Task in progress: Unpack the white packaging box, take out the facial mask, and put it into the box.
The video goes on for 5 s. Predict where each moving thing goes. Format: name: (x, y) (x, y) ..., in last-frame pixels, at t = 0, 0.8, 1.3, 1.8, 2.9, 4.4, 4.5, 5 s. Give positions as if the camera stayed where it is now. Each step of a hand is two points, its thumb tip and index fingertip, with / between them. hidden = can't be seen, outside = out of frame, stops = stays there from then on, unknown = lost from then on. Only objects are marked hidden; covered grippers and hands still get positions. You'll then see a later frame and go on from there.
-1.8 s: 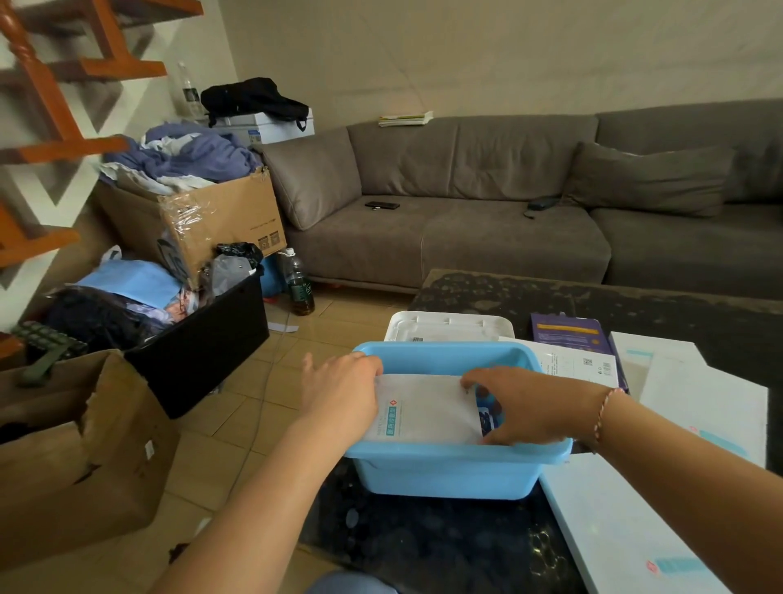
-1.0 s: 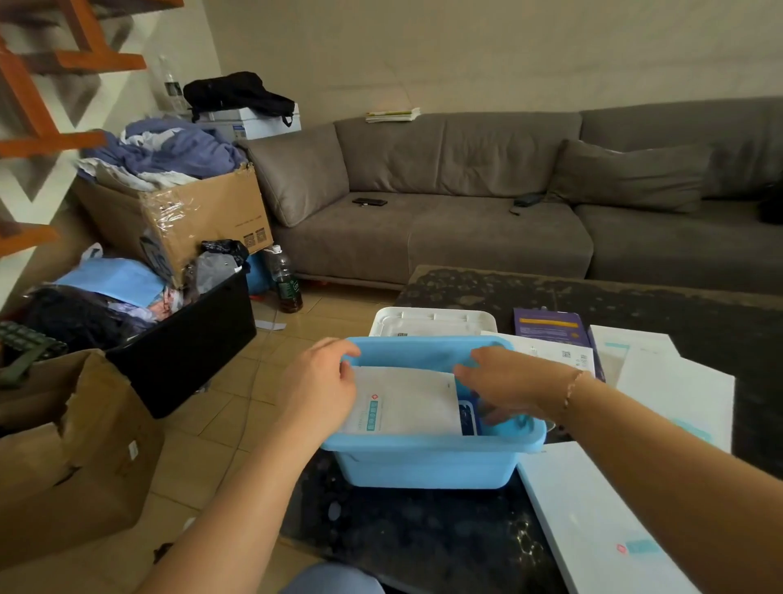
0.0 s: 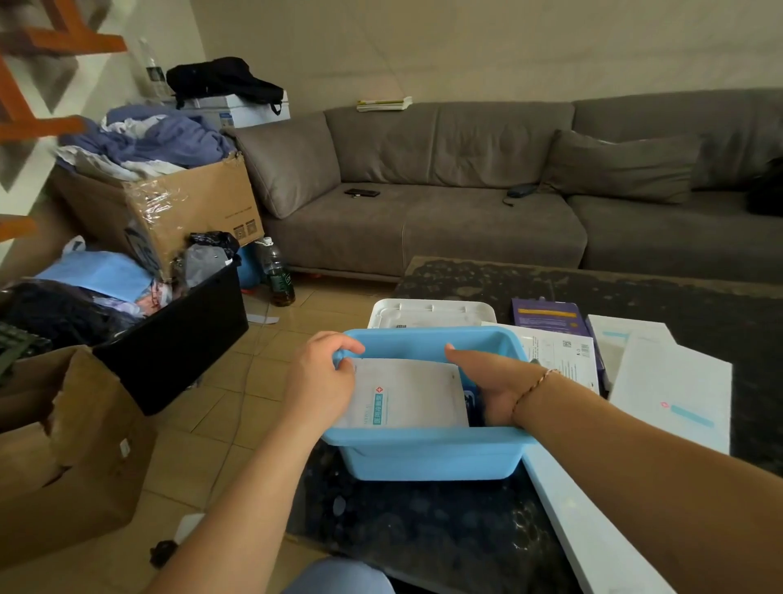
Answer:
white facial mask sachet: hidden hidden hidden (779, 593) (462, 334) (400, 392) stops
white mask packaging box: (587, 533) (704, 521) (723, 481) (713, 502) (599, 476) (647, 520) (646, 516) (766, 519)
left hand: (341, 350)/(360, 344) (672, 558)/(665, 547) (643, 451)/(670, 464) (720, 542)/(691, 530) (418, 311)/(421, 307) outside/(642, 583) outside/(656, 592) (711, 452)/(721, 431)
right hand: (435, 348)/(436, 368) outside (661, 531)/(668, 516) outside (504, 356)/(509, 322) (777, 550)/(695, 475) (773, 591)/(711, 501) outside

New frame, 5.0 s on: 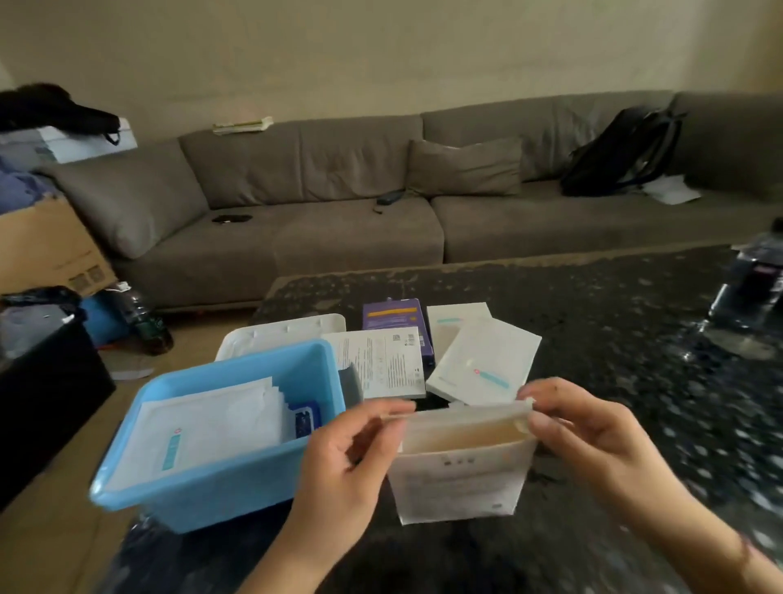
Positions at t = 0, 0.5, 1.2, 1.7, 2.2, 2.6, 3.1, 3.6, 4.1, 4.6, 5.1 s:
white mask packaging box: (460, 463) (458, 459) (459, 462) (457, 465) (457, 463) (463, 469) (454, 464) (465, 469) (464, 476) (530, 455) (596, 392)
left hand: (408, 421)/(422, 400) (416, 417)/(414, 396) (425, 426)/(414, 421) (429, 426)/(431, 414) (444, 420)/(434, 414) (465, 425)/(466, 402) (455, 425)/(456, 405) (457, 429)/(462, 417) (479, 420)/(458, 418) (478, 486)/(499, 453) (529, 417)/(542, 376)
right hand: (537, 418)/(511, 417) (493, 400)/(487, 396) (498, 417)/(487, 411) (447, 381)/(448, 392) (480, 465)/(473, 470) (508, 378)/(494, 383) (464, 428)/(460, 418) (465, 445)/(464, 431) (461, 444)/(464, 438) (562, 466)/(544, 482) (573, 420)/(545, 401)

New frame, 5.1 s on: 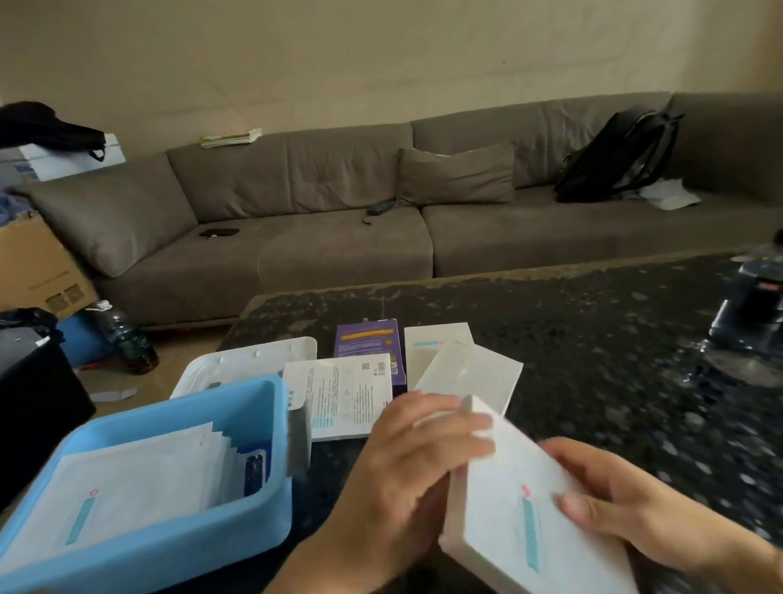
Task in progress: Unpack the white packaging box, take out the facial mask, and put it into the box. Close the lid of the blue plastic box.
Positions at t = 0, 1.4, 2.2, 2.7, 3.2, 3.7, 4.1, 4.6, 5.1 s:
white mask packaging box: (529, 508) (479, 353) (426, 330) (414, 327) (414, 327) (414, 327) (438, 359) (445, 378) (453, 366)
white mask packaging box: (472, 377) (471, 336) (443, 386) (443, 380) (443, 380) (443, 380) (444, 387) (447, 391) (453, 377)
white mask packaging box with printed back: (339, 396) (339, 396) (336, 391) (346, 393) (442, 305) (447, 336) (443, 333) (444, 337) (457, 330)
left hand: (486, 484)/(497, 439) (468, 406)/(445, 373) (403, 404)/(365, 355) (404, 431)/(364, 370) (441, 365)/(403, 325) (435, 382)/(379, 341) (432, 389)/(404, 358) (431, 382)/(413, 367) (450, 394)/(382, 347)
right hand: (539, 488)/(514, 454) (506, 410)/(499, 368) (462, 328)/(473, 340) (392, 390)/(366, 404) (445, 316)/(470, 296) (447, 373)/(477, 324) (463, 377)/(475, 324) (469, 377)/(478, 329) (477, 365)/(502, 317)

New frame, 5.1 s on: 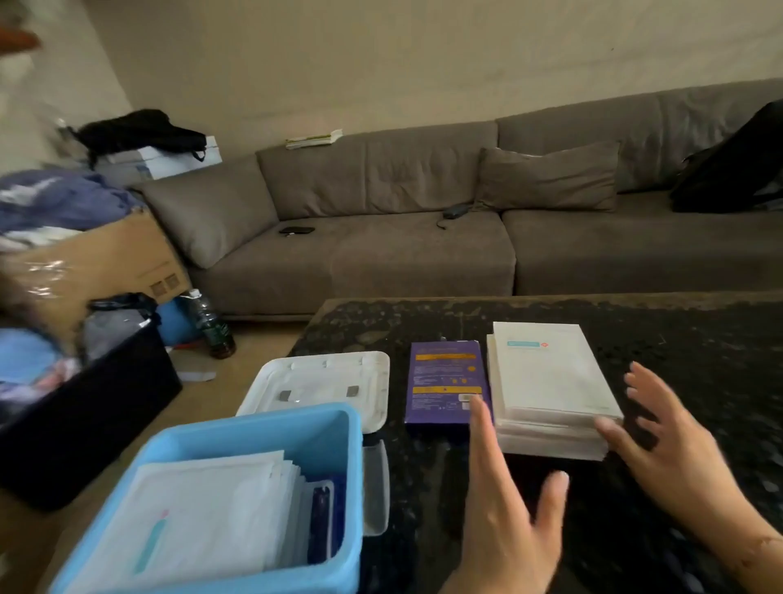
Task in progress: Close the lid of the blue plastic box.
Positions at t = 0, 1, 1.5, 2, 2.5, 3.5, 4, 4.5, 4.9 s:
white plastic lid with grey handle: (316, 389) (307, 388) (273, 356) (225, 411) (233, 486) (249, 493) (256, 491) (243, 496) (238, 496)
left hand: (576, 476)/(483, 396) (233, 415)/(235, 427) (190, 393)/(194, 370) (77, 434)/(115, 403) (95, 493)/(127, 451) (128, 472)/(156, 488) (149, 432)/(169, 438) (145, 484)/(115, 514) (142, 477)/(113, 516)
right hand: (595, 423)/(631, 365) (378, 390)/(381, 410) (347, 339)/(354, 348) (339, 380)/(328, 401) (348, 476)/(336, 465) (346, 460)/(362, 426) (340, 412)/(345, 412) (329, 458)/(353, 449) (328, 462)/(350, 425)

